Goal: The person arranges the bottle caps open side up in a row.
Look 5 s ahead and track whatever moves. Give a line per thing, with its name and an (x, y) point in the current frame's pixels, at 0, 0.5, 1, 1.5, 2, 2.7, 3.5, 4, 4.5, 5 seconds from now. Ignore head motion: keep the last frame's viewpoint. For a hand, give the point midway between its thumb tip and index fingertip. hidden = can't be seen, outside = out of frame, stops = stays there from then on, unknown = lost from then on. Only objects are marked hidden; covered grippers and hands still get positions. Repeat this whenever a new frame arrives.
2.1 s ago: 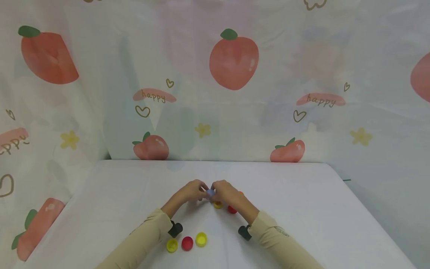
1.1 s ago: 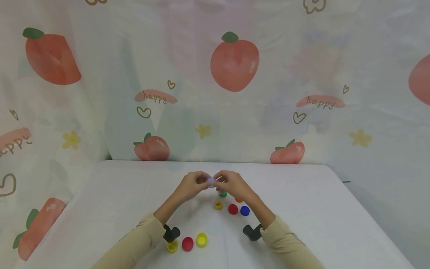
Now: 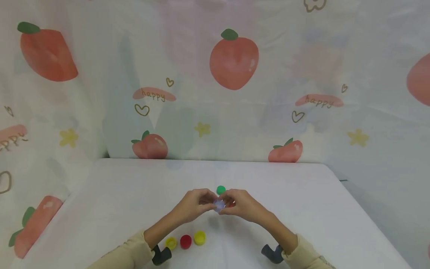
light blue bottle cap: (219, 205) (218, 224) (215, 233) stops
left hand: (226, 203) (223, 219) (220, 226) (221, 229) (221, 213) (221, 178) (224, 183) (227, 189) (227, 190) (228, 184)
right hand: (227, 207) (226, 224) (223, 232) (222, 235) (229, 224) (234, 181) (230, 188) (230, 190) (230, 190) (228, 187)

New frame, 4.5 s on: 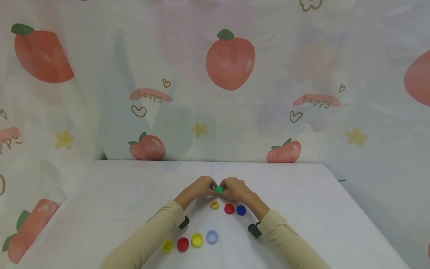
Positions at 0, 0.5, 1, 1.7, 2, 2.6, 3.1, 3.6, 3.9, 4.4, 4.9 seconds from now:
green bottle cap: (219, 190) (218, 187) (218, 186) (221, 188) (222, 195) (223, 205) (226, 218) (228, 228) (226, 233) stops
left hand: (225, 191) (226, 185) (225, 185) (227, 187) (227, 194) (229, 208) (230, 217) (229, 230) (229, 236) (230, 238) (228, 228)
right hand: (228, 191) (226, 188) (225, 188) (228, 190) (228, 196) (229, 205) (232, 220) (235, 230) (234, 233) stops

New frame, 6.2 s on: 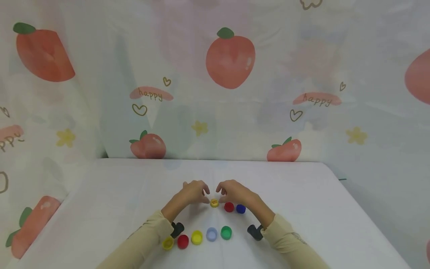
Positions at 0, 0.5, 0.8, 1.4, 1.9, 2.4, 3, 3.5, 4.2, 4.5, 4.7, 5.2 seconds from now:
golden yellow bottle cap: (214, 203) (215, 202) (215, 202) (214, 199) (213, 192) (217, 184) (229, 193) (239, 208) (241, 226) (240, 229) stops
left hand: (217, 198) (220, 201) (221, 202) (220, 199) (221, 192) (223, 184) (235, 194) (244, 208) (247, 221) stops
right hand: (226, 197) (224, 202) (224, 203) (222, 199) (222, 192) (224, 186) (237, 195) (246, 209) (247, 227) (245, 231) (245, 232) (247, 229)

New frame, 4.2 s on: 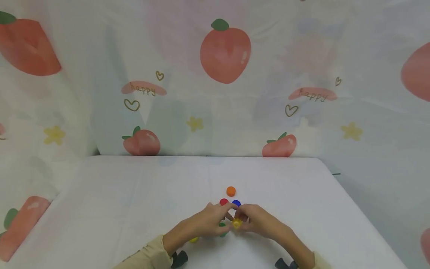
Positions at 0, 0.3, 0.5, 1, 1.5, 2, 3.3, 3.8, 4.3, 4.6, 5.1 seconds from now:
orange bottle cap: (231, 191) (231, 191) (231, 191) (231, 191) (231, 191) (231, 191) (231, 187) (227, 178) (231, 170) (235, 175) (242, 192)
left hand: (243, 218) (243, 218) (243, 220) (241, 219) (235, 198) (231, 187) (235, 187) (236, 176) (236, 166) (241, 174) (246, 189)
right hand: (244, 224) (242, 228) (241, 229) (243, 226) (244, 197) (239, 189) (236, 188) (235, 176) (238, 171) (241, 176) (248, 192)

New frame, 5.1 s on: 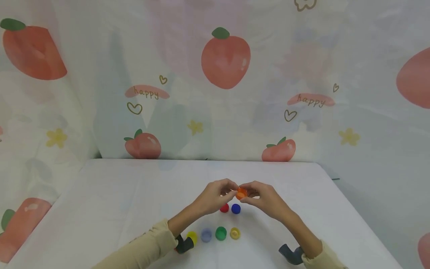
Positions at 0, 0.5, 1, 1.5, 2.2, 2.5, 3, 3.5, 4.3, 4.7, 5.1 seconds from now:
orange bottle cap: (241, 194) (250, 213) (251, 226) (251, 230) stops
red bottle cap: (224, 208) (224, 208) (224, 208) (224, 208) (224, 208) (224, 208) (224, 208) (224, 205) (222, 191) (221, 183) (224, 181)
left hand: (245, 191) (254, 212) (256, 222) (254, 224) (235, 200) (228, 195) (228, 203) (229, 206) (228, 191) (227, 183) (229, 182)
right hand: (247, 194) (256, 216) (257, 227) (257, 230) (254, 212) (244, 203) (233, 205) (232, 206) (229, 193) (230, 185) (232, 183)

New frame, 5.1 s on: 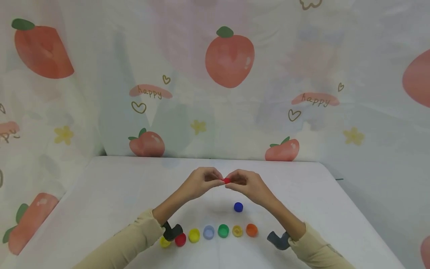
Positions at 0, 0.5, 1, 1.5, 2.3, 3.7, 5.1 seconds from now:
red bottle cap: (226, 181) (236, 197) (249, 211) (259, 220) (263, 224) (264, 229) (264, 229)
dark blue bottle cap: (239, 207) (239, 207) (239, 207) (239, 207) (239, 207) (239, 207) (234, 184)
left hand: (231, 182) (242, 195) (253, 210) (261, 217) (266, 224) (243, 201) (242, 182)
right hand: (234, 183) (242, 196) (254, 212) (265, 222) (270, 226) (252, 205) (243, 185)

